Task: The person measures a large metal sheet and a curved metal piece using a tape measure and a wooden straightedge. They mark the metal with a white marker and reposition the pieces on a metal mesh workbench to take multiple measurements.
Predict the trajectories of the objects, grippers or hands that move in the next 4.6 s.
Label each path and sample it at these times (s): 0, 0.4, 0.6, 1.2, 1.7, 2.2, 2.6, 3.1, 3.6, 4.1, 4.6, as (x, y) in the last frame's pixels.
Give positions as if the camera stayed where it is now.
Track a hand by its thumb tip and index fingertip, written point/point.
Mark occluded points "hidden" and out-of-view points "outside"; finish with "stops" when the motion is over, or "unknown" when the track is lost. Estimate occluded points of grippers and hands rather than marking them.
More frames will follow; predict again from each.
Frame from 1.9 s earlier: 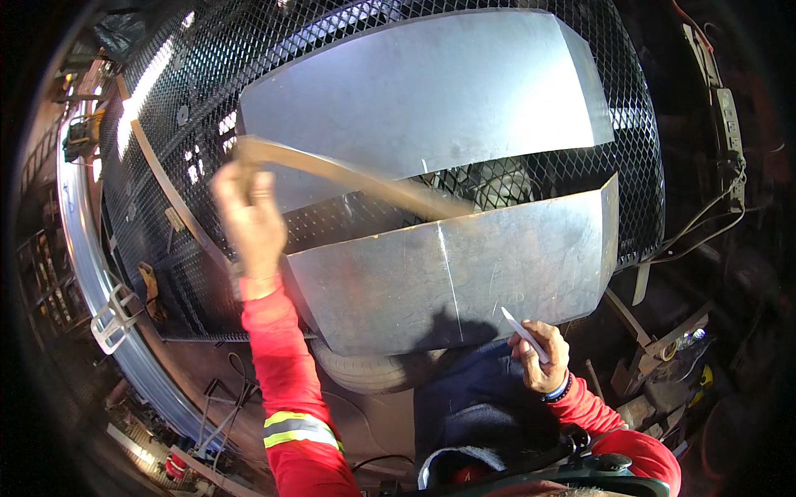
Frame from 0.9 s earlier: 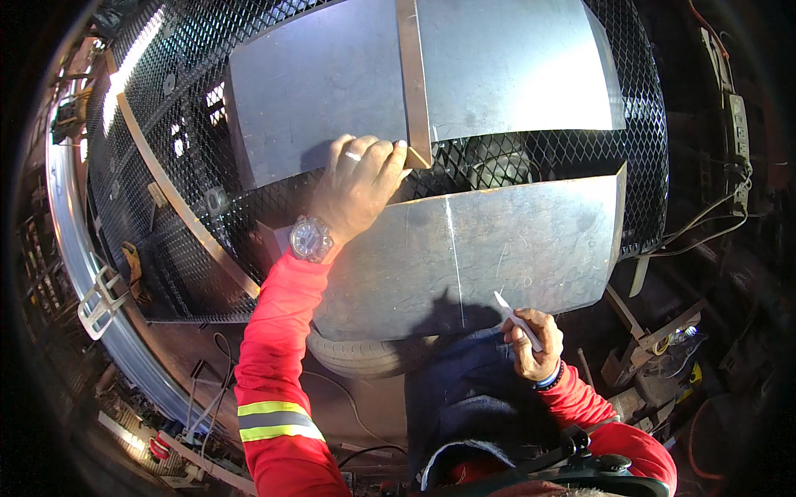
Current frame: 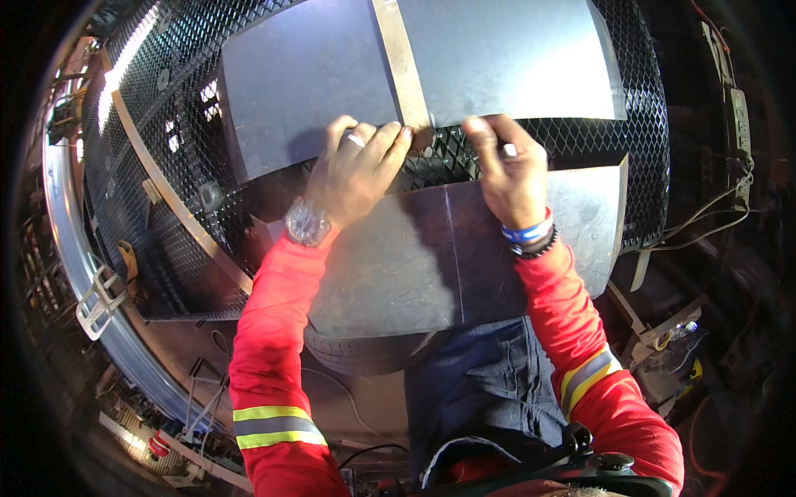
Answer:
L-shaped try square straightedge: (400, 60) (405, 69) (407, 76) (408, 79) (411, 85) (409, 83) (411, 82) (395, 58) stops
white marker: (509, 150) (471, 165) (470, 176) (471, 169) (473, 167) (470, 167) (479, 159) (462, 117) (444, 78) (425, 42) (468, 30)
left hand: (387, 157)/(404, 132) (392, 159)/(409, 137) (394, 167)/(408, 143) (395, 164)/(410, 143) (396, 165)/(412, 142) (397, 162)/(411, 143) (399, 161)/(412, 142) (398, 162)/(410, 145) (398, 158)/(411, 145) (398, 160)/(409, 148) (395, 159)/(411, 140)
right hand: (472, 128)/(471, 137) (435, 155)/(445, 144) (433, 163)/(442, 154) (435, 156)/(442, 147) (436, 155)/(441, 147) (434, 155)/(440, 147) (452, 143)/(456, 138) outside outside (411, 44)/(425, 43) (449, 28)/(455, 21)

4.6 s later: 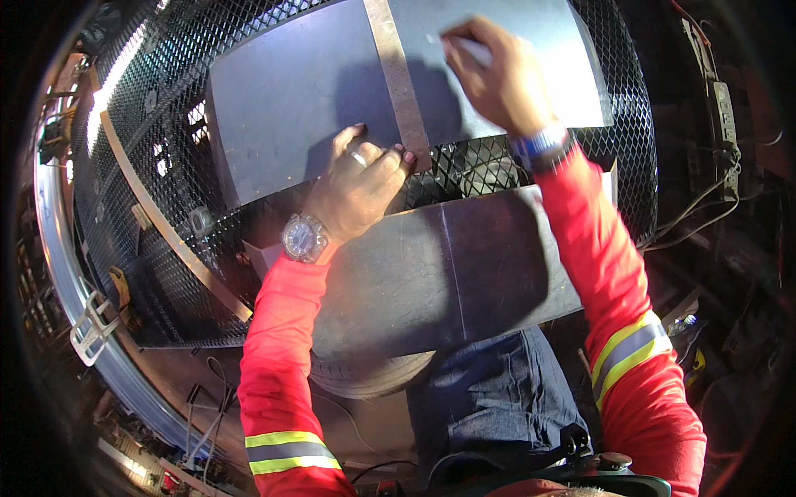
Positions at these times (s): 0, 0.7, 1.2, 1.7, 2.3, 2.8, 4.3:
L-shaped try square straightedge: (396, 77) (401, 72) (175, 231) (267, 406) (259, 384) (232, 353) (187, 289)
white marker: (463, 47) (463, 253) (593, 437) outside hidden (556, 390) hidden
bent sheet metal fender: (454, 271) (454, 271) (454, 271) (454, 271) (454, 271) (454, 271) (472, 346)
left hand: (392, 179)/(408, 160) (394, 176)/(411, 156) (198, 364)/(175, 361) (273, 436)/(266, 433) (274, 448)/(270, 439) (266, 384)/(251, 377) (333, 389)/(316, 402)
right hand: (444, 46)/(450, 38) (458, 244)/(468, 236) (584, 441)/(577, 437) unknown

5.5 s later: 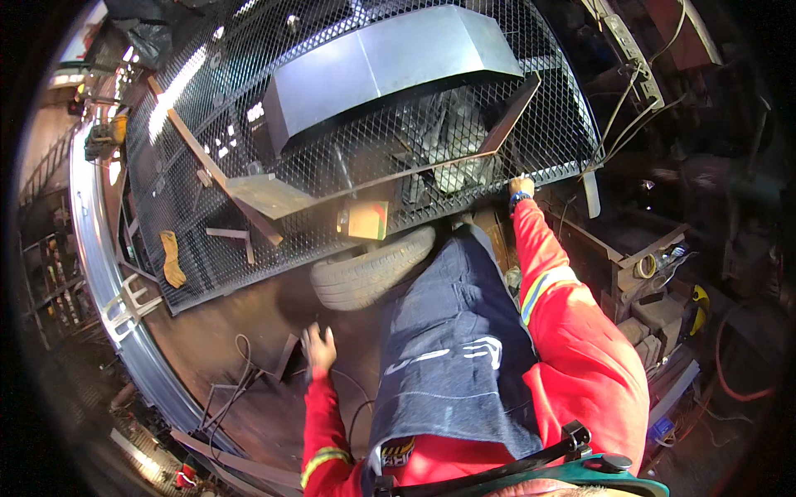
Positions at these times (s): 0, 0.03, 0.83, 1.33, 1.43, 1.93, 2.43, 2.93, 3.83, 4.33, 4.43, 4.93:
white marker: (520, 175) (520, 169) (515, 142) (515, 142) (515, 142) (515, 142) (515, 142) (515, 142) (515, 142) (524, 148) (526, 149) (537, 157)
tape measure with green blade: (255, 169) (255, 169) (255, 169) (255, 169) (255, 169) (285, 238) (340, 333) (409, 287) (350, 319) (350, 345) (351, 334) (368, 235)
left hand: (335, 324)/(320, 317) (332, 345)/(320, 340) (331, 317)/(327, 318) (270, 201)/(259, 193) (257, 181)/(248, 170) (241, 192)/(236, 192) (352, 327)/(321, 305) (426, 296)/(396, 261) (368, 318)/(362, 327) (370, 317)/(361, 330) (371, 301)/(361, 311) (381, 213)/(380, 221)
right hand: (522, 178)/(523, 183) (510, 175)/(511, 180) (513, 264)/(520, 257) (514, 337)/(521, 333) (507, 343)/(513, 341) (491, 329)/(497, 331) (326, 328)/(328, 309) (401, 273)/(396, 264) (491, 221)/(491, 227) (509, 142)/(524, 147) (513, 142)/(522, 145) (536, 157)/(538, 161)

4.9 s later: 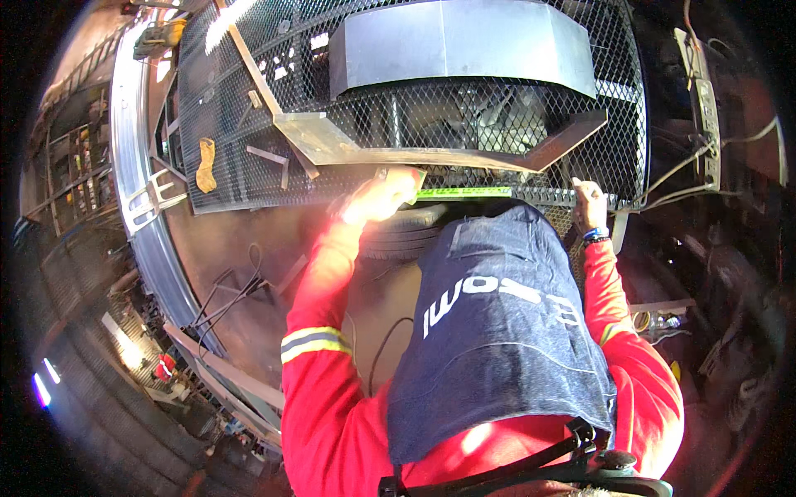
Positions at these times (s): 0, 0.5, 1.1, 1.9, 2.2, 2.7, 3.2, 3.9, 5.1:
L-shaped try square straightedge: (271, 157) (271, 157) (271, 157) (269, 156) (264, 178) (335, 214) (714, 161) (671, 215) (596, 228)
white marker: (577, 183) (543, 197) hidden hidden hidden hidden hidden (444, 180) (444, 180)
tape measure with green blade: (398, 196) (404, 217) (375, 326) (357, 355) (385, 362) (345, 312) (347, 188) (383, 169) (352, 177)
left hand: (414, 192)/(411, 197) (423, 214)/(412, 213) (371, 310)/(381, 313) (415, 361)/(425, 363) (414, 358)/(423, 362) (335, 298)/(342, 305) (363, 200)/(355, 202) (399, 171)/(394, 173) (369, 172)/(355, 170)
right hand: (576, 183)/(576, 186) (529, 195)/(533, 204) (487, 166)/(490, 163) (281, 180)/(289, 166) (294, 184)/(299, 173) (414, 226)/(414, 210) (713, 232)/(716, 222) (715, 248)/(720, 243) (610, 183)/(609, 190)

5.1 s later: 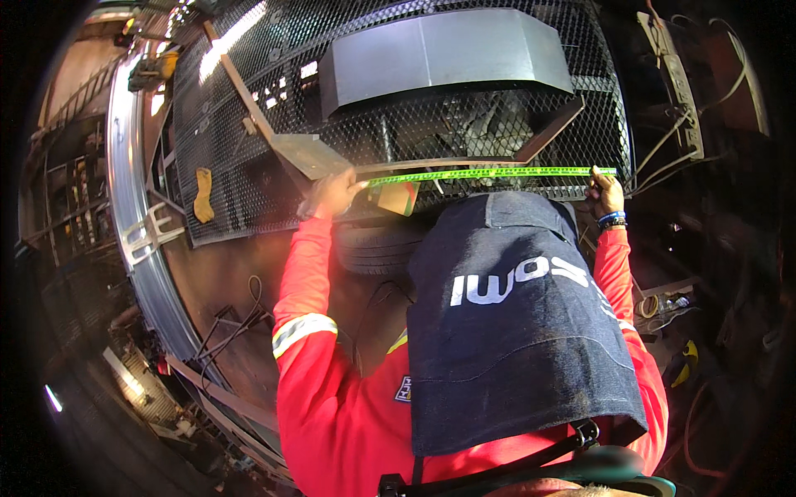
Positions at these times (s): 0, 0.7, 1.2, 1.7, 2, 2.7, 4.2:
L-shaped try square straightedge: (588, 211) (624, 215) (589, 167) (571, 146) (571, 150) (572, 150) (583, 152)
tape measure with green blade: (348, 189) (341, 199) (321, 194) (317, 262) (335, 280) (303, 255) (306, 206)
left hand: (364, 183)/(350, 183) (345, 192)/(343, 197) (331, 176)/(332, 183) (327, 237)/(329, 243) (342, 256)/(344, 262) (317, 235)/(319, 241) (315, 208)/(313, 213)
right hand: (596, 167)/(596, 175) (638, 166)/(630, 168) (615, 100)/(617, 91) (544, 78)/(538, 76) (536, 90)/(535, 88) (540, 89)/(542, 89) (546, 92)/(548, 94)

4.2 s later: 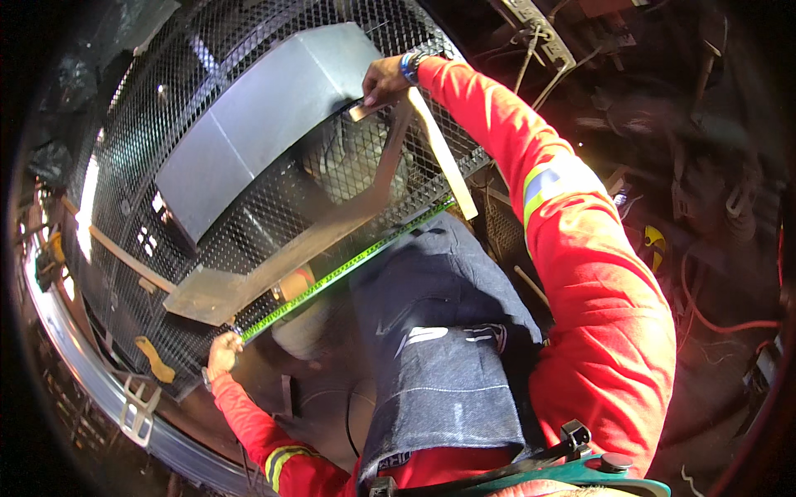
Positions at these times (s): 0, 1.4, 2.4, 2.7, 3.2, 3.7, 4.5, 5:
L-shaped try square straightedge: (439, 143) (446, 143) (448, 142) (445, 142) (450, 145) (459, 144) (440, 109) (419, 198)
tape measure with green blade: (233, 343) (235, 333) (235, 330) (235, 332) (240, 326) (242, 323) (423, 371) (401, 371)
left hand: (240, 339)/(241, 345) (241, 328)/(241, 332) (241, 326)/(243, 330) (242, 324)/(244, 329) (244, 320)/(247, 325) (248, 320)/(252, 322) (391, 379)/(405, 367) (369, 376)/(370, 366)
right hand: (368, 107)/(373, 103) (373, 101)/(380, 99) (379, 98)/(383, 96) (380, 99)/(384, 96) (381, 95)/(391, 95) (387, 90)/(394, 89) (476, 51)/(471, 54) (407, 117)/(398, 115)

